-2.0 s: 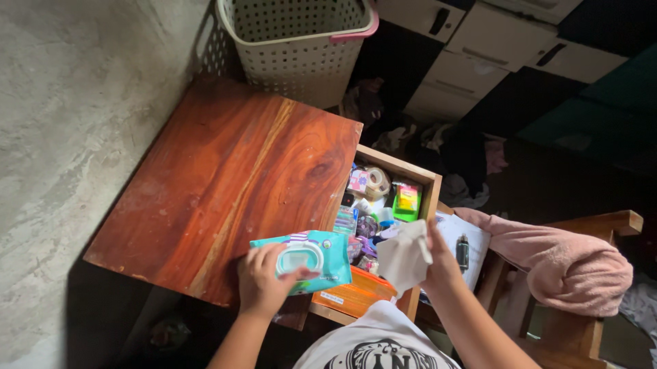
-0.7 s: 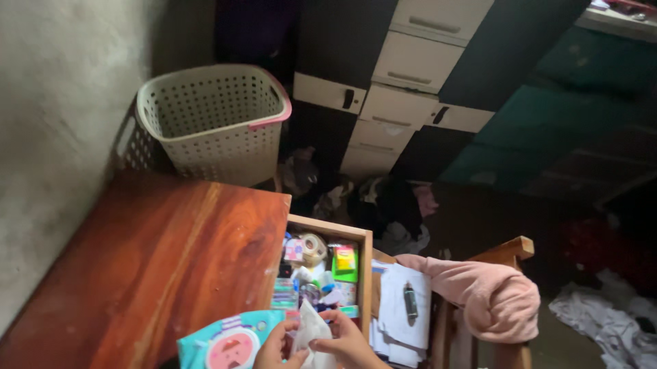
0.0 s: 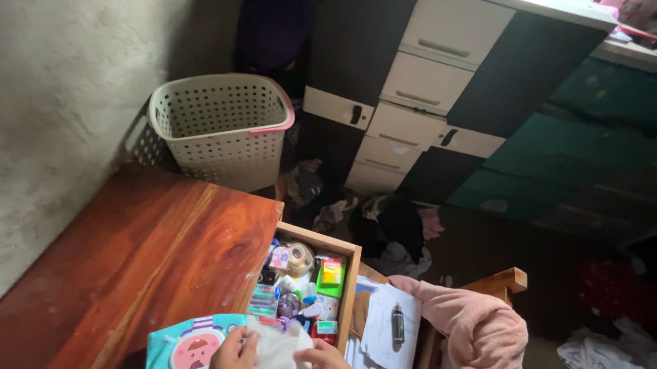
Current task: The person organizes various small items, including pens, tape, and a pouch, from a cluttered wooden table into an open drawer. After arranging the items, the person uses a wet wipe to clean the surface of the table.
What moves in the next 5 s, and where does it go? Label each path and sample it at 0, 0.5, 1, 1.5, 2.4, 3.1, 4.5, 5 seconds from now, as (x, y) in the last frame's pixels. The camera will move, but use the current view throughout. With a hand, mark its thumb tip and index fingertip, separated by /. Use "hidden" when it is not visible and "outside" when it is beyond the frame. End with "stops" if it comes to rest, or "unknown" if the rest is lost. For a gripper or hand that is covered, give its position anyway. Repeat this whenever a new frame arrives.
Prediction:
teal wet wipes pack: (195, 347) (195, 347) outside outside (47, 310) stops
white wet wipe: (279, 346) (245, 353) (289, 315) (206, 293) (225, 295) outside (276, 210) (216, 230)
left hand: (254, 337)/(251, 336) (224, 326)/(222, 323) outside/(213, 325) outside/(87, 325) (140, 294)/(139, 266) (158, 283)/(145, 258) (150, 287)/(138, 261) (94, 305)/(24, 286)
right hand: (297, 350)/(295, 343) (275, 355)/(272, 345) (319, 317)/(305, 306) (230, 306)/(223, 292) (239, 312)/(215, 294) outside (272, 201)/(280, 190) (217, 251)/(213, 235)

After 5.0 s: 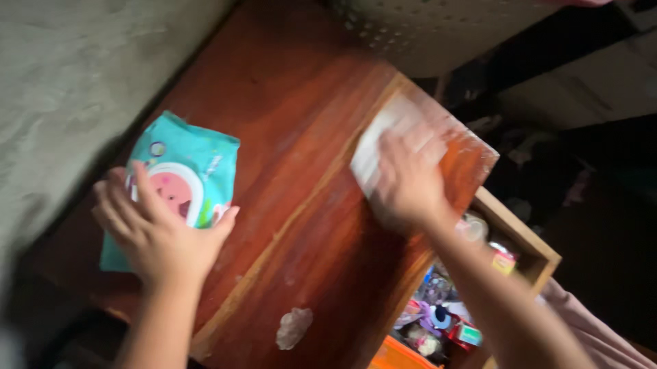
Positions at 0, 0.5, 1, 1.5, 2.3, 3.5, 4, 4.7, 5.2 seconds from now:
teal wet wipes pack: (172, 195) (43, 266) (10, 296) (77, 279) (239, 221) (229, 198) stops
white wet wipe: (390, 146) (185, 282) (290, 177) (377, 91) (483, 131) (417, 199) (307, 368) (277, 353) (80, 328)
left hand: (229, 208)/(147, 166) (63, 292)/outside (48, 322)/outside (95, 313)/outside (261, 258)/(208, 185) (277, 308)/(256, 265) (278, 305)/(260, 264) outside outside
right hand: (381, 178)/(383, 150) (226, 282)/(213, 261) (46, 286)/(41, 255) (379, 84)/(381, 66) (470, 151)/(480, 132) (408, 238)/(408, 214) outside/(283, 366) outside/(249, 367) outside/(45, 345)

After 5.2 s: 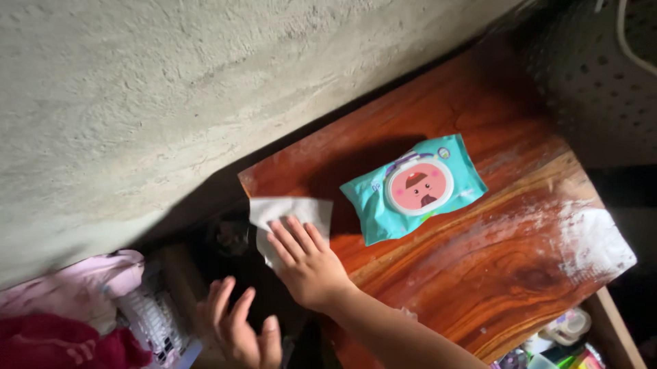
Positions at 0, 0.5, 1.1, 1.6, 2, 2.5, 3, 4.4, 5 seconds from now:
teal wet wipes pack: (416, 188) (418, 179) (339, 282) (354, 283) (371, 252) (391, 213) (394, 197) stops
white wet wipe: (289, 225) (288, 216) (452, 100) (536, 78) (507, 70) (545, 91) (502, 305) (538, 305) (556, 281)
left hand: (277, 312)/(252, 287) (431, 215)/(430, 139) (337, 282)/(335, 251) (361, 281)/(358, 262) unknown
right hand: (274, 263)/(269, 224) (275, 253)/(266, 216) (423, 110)/(432, 87) (507, 70)/(519, 50) (486, 66)/(507, 43) (539, 95)/(546, 72) (479, 317)/(488, 291) (497, 314)/(525, 294) (525, 291)/(549, 270)

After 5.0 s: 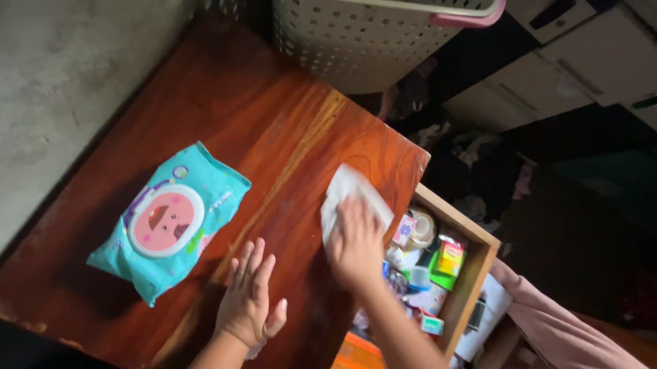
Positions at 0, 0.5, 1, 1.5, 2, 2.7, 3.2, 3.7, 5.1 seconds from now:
white wet wipe: (354, 207) (335, 256) (330, 268) (434, 218) (420, 198) (461, 237) (441, 319) outside outside
left hand: (284, 301)/(269, 255) (281, 302)/(267, 258) (278, 301)/(263, 257) (281, 299)/(263, 257) (353, 252)/(342, 214) (347, 265)/(330, 229) (343, 255)/(324, 225) unknown
right hand: (337, 232)/(345, 202) (323, 285)/(325, 255) (311, 312)/(317, 277) (462, 236)/(451, 221) (429, 197)/(421, 202) (467, 247)/(460, 243) (456, 316)/(435, 305) (432, 295)/(416, 287) (418, 366)/(398, 350)

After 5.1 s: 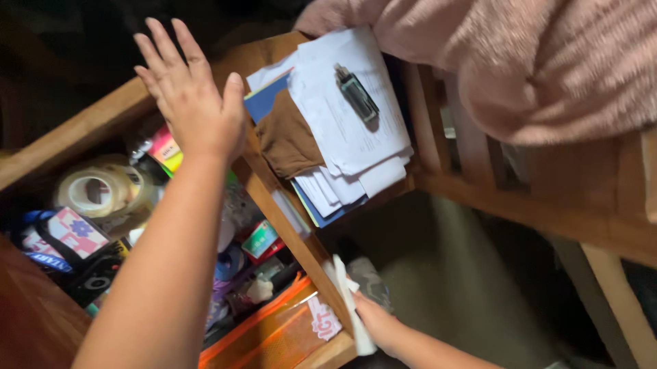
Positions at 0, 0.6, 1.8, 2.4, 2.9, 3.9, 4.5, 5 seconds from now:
white wet wipe: (351, 304) (371, 280) (307, 253) outside outside hidden hidden hidden
wooden drawer: (185, 251) (185, 251) (185, 251) (185, 251) (185, 251) (244, 282) (218, 287) (153, 308)
left hand: (238, 76)/(176, 19) (372, 214)/(351, 165) outside outside outside (389, 354)/(380, 320) (347, 362)/(344, 335) (187, 362)/outside
right hand: (326, 264)/(310, 259) (371, 271)/(352, 268) (310, 250)/(305, 257) outside outside (316, 189)/(313, 193) (248, 230)/(244, 233) (129, 284)/(134, 289)

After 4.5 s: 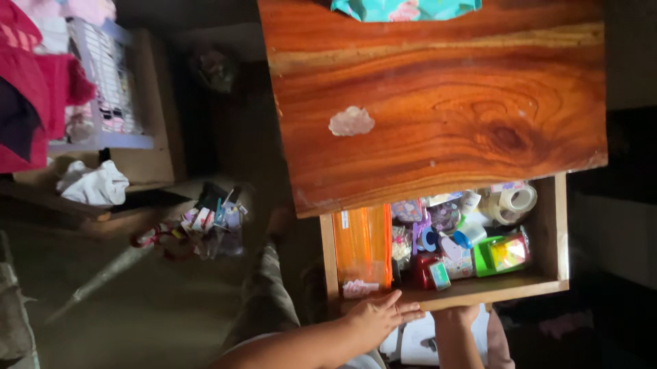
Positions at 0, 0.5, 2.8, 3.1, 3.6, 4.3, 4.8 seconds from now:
white wet wipe: hidden hidden outside (381, 357) (390, 281) (408, 266) (384, 248)
wooden drawer: (447, 246) (456, 210) (404, 171) stops
small dark bottle: (429, 344) (429, 344) (429, 344) (429, 344) (429, 344) (421, 333) (387, 263)
left hand: (382, 327)/(397, 324) (400, 210)/(416, 205) (383, 187)/(408, 164) (409, 338)/(447, 323) (388, 277)/(403, 271) (395, 288)/(400, 277) (375, 267)/(376, 249)
right hand: (479, 278)/(465, 260) (474, 190)/(455, 172) outside (393, 353)/(398, 346) (416, 350)/(418, 354) (399, 323)/(393, 322) (404, 348)/(411, 361)

